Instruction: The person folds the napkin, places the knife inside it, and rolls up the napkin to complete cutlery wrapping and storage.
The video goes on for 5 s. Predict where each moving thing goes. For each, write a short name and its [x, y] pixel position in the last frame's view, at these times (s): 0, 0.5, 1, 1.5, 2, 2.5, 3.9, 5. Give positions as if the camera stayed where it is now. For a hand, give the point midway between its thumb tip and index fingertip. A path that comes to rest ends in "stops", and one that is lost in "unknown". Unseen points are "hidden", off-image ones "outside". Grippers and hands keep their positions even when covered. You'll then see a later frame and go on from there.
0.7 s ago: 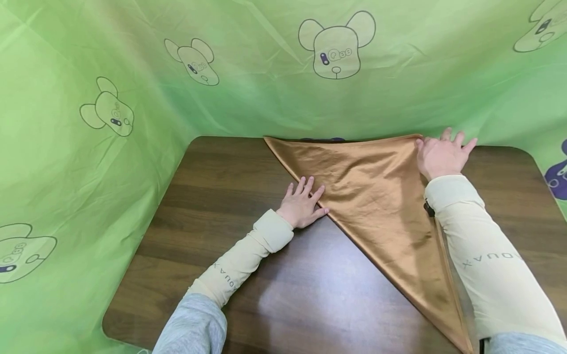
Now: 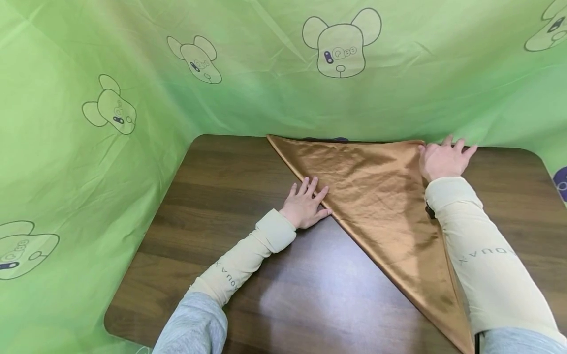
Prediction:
right hand: [436, 144] [429, 149] [442, 143] [439, 148] [431, 153] [401, 158] [396, 152] [400, 260]

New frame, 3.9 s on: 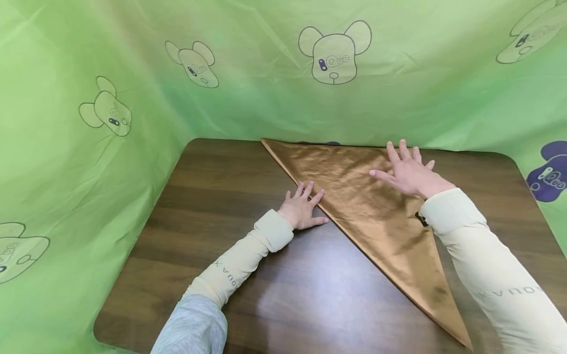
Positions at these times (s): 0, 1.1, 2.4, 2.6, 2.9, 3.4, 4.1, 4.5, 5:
copper satin napkin: [378, 204] [378, 204] [372, 201] [372, 200] [371, 200] [370, 200] [371, 203] [367, 204] [360, 207]
right hand: [386, 155] [392, 258] [397, 275] [391, 277] [389, 277] [385, 275] [387, 278] [388, 281] [395, 264]

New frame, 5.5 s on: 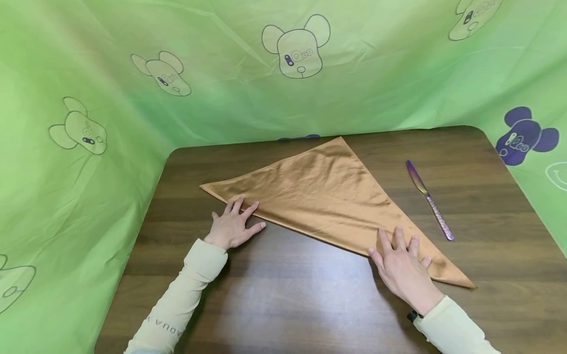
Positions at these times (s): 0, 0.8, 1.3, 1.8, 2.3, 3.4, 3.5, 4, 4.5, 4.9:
copper satin napkin: [332, 197] [316, 199] [312, 200] stops
left hand: [266, 213] [254, 227] [243, 219] [230, 220] stops
right hand: [381, 240] [368, 236] [367, 232] unknown

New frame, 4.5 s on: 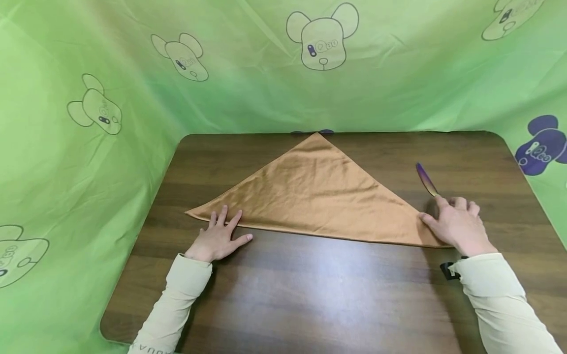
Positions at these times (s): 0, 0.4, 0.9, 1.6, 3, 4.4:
iridescent purple table knife: [439, 201] [442, 203] [440, 205] [437, 206] [380, 216] [344, 225]
right hand: [436, 204] [454, 209] [452, 214] [447, 214] [395, 225] [360, 232]

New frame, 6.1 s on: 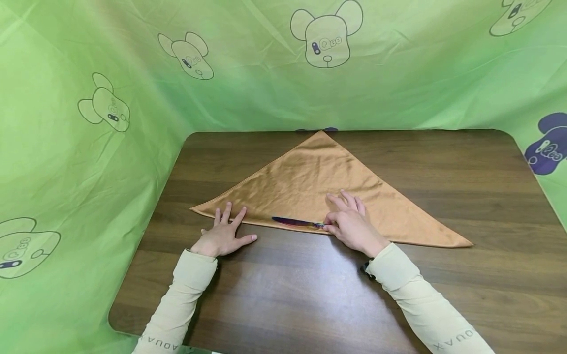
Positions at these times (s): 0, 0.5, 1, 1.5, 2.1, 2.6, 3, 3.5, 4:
right hand: [332, 231] [332, 229] [332, 229] [332, 229] [332, 229] [336, 230] [350, 232] [357, 232] [393, 230]

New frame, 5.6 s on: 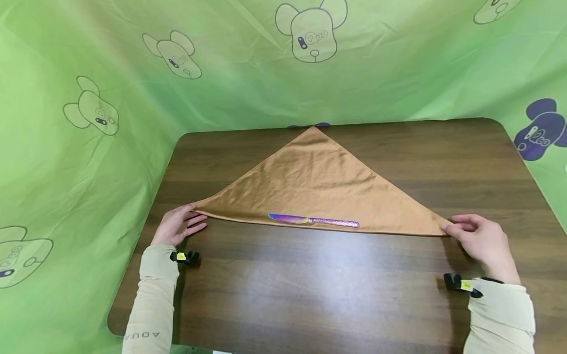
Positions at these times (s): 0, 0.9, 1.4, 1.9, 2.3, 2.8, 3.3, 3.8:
left hand: [199, 207] [199, 207] [203, 209] [204, 206] [203, 204] [206, 202] [213, 195] [213, 189]
right hand: [454, 222] [404, 237] stops

